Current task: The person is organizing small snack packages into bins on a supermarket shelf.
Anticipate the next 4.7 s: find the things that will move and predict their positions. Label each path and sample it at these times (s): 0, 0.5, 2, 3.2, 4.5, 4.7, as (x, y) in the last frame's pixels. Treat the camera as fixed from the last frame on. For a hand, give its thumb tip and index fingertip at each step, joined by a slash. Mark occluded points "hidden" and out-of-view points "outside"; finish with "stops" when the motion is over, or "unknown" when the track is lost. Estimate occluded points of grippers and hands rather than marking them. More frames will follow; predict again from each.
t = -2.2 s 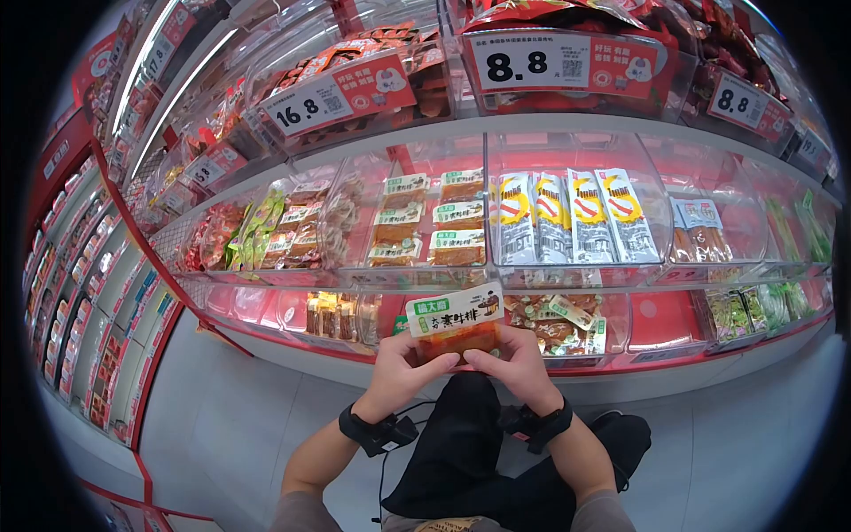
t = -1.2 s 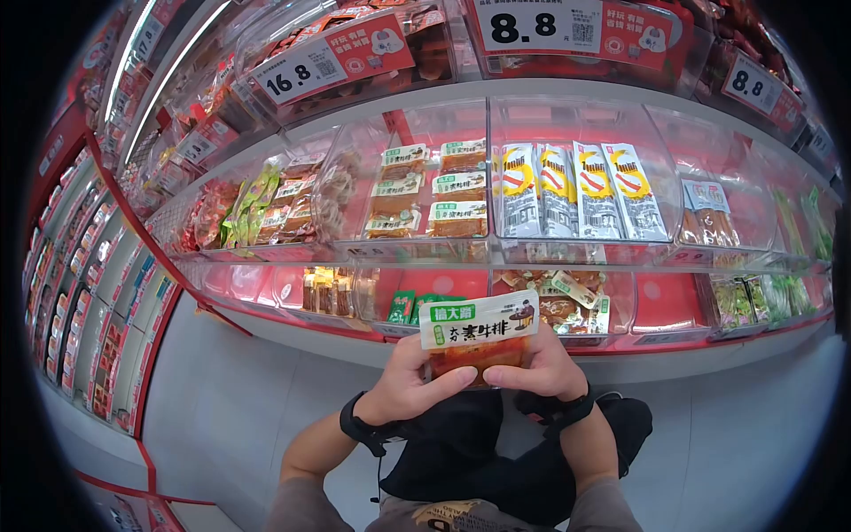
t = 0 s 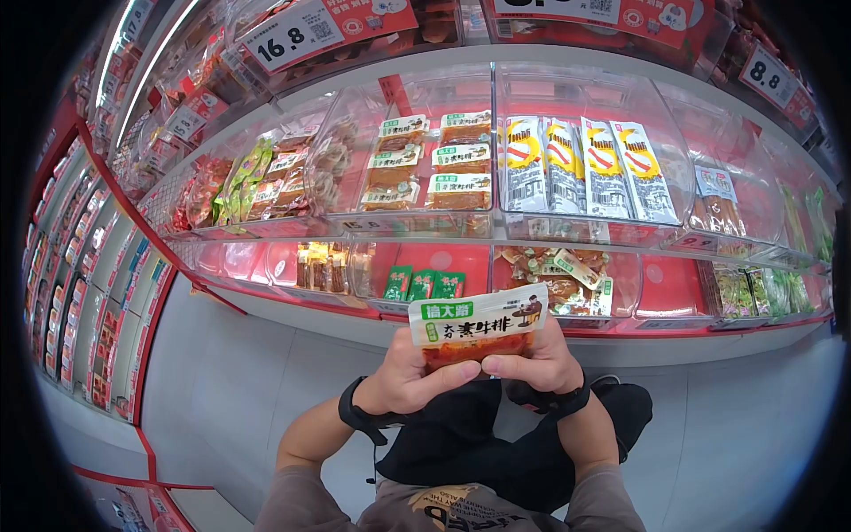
brown snack packet with white and green label: (479, 329) (484, 330) (482, 336) (456, 307) (457, 309) (444, 324)
left hand: (470, 368)/(485, 339) (477, 371)/(492, 338) (476, 381)/(495, 338) (435, 344)/(452, 324) (427, 322)/(444, 316) (432, 333)/(442, 315)
right hand: (486, 364)/(469, 337) (493, 371)/(472, 332) (499, 378)/(471, 330) (487, 350)/(479, 352) (465, 341)/(451, 320) (454, 346)/(440, 327)

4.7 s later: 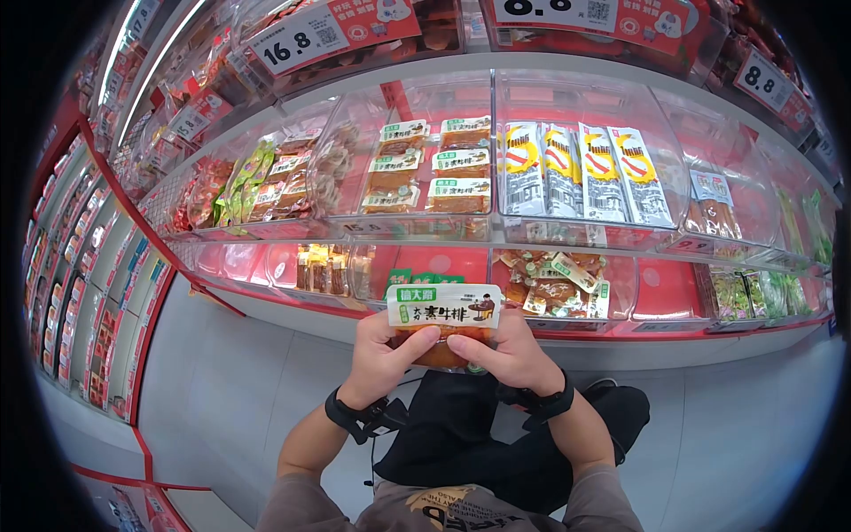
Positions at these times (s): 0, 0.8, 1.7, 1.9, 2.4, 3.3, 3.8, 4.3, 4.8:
brown snack packet with white and green label: (444, 323) (448, 221) (396, 197) stops
brown snack packet with white and green label: hidden hidden hidden hidden hidden (523, 279) (495, 279) (500, 301) (548, 276)
orange-brown snack packet with white and green label: hidden hidden hidden hidden hidden hidden (464, 313) (466, 340) (444, 310)
left hand: (432, 333)/(441, 315) (409, 256)/(421, 231) (399, 194)/(388, 208) (395, 187)/(387, 197) (410, 265)/(416, 263) (499, 302)/(526, 320) (483, 302)/(493, 288) (474, 323)/(477, 300) (433, 300)/(438, 297)
right hand: (454, 346)/(440, 326) (485, 298)/(467, 318) (493, 301)/(502, 297) (560, 281)/(571, 269) (588, 280)/(590, 258) (541, 307)/(535, 300) (504, 342)/(503, 331) (513, 318)/(524, 285) (568, 276)/(569, 267)

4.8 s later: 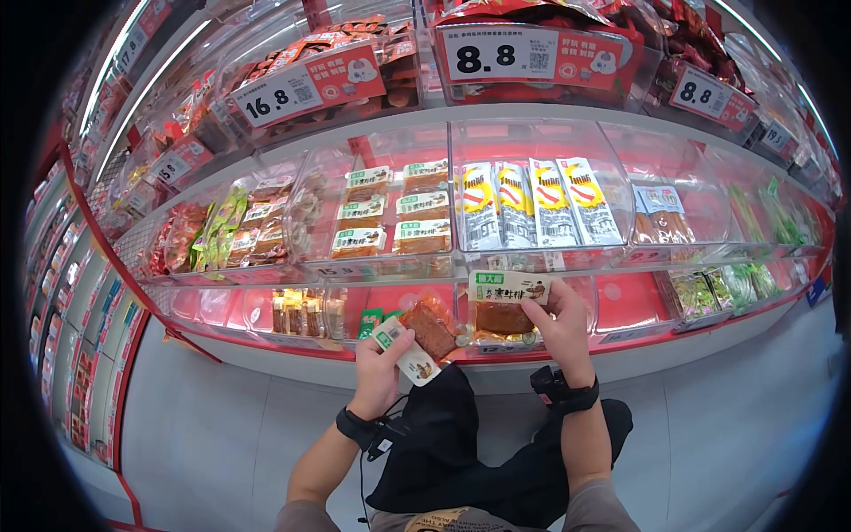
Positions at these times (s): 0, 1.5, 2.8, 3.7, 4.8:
orange-brown snack packet with white and green label: (418, 340) (450, 351) (444, 329) (373, 236) (415, 217)
left hand: (406, 333)/(411, 329) (444, 358)/(448, 346) (430, 349)/(434, 344) (377, 275)/(361, 239) (407, 234)/(410, 217)
right hand: (526, 299)/(527, 291) (458, 354)/(452, 343) (467, 335)/(462, 328) (478, 314)/(465, 330) (514, 326)/(530, 298)

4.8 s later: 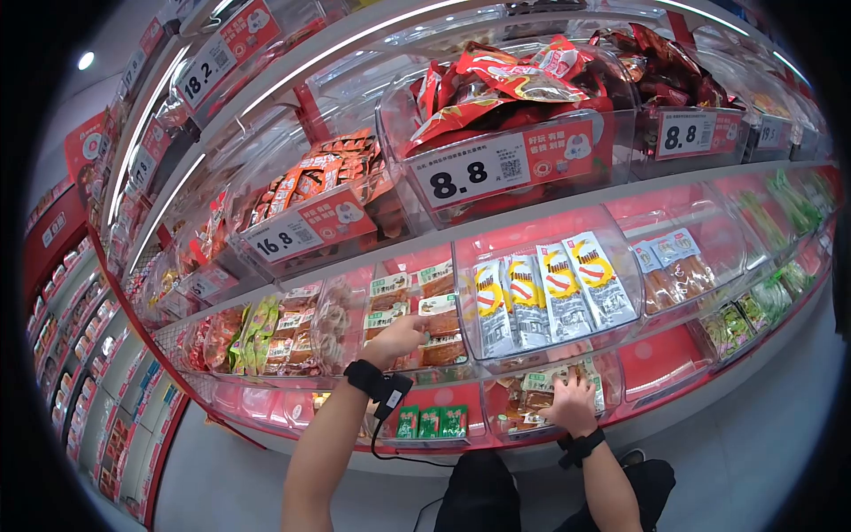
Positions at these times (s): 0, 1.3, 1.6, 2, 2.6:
orange-brown snack packet with white and green label: (433, 323) (437, 375) (444, 419) (453, 423) (402, 299)
left hand: (428, 342)/(430, 323) (382, 426)/(392, 384) (426, 440)/(456, 410) (437, 444)/(457, 427) (401, 312)/(410, 308)
right hand: (544, 409)/(557, 379) (502, 413)/(494, 401) (463, 464)/(444, 427) (476, 455)/(454, 422) (490, 435)/(483, 412)

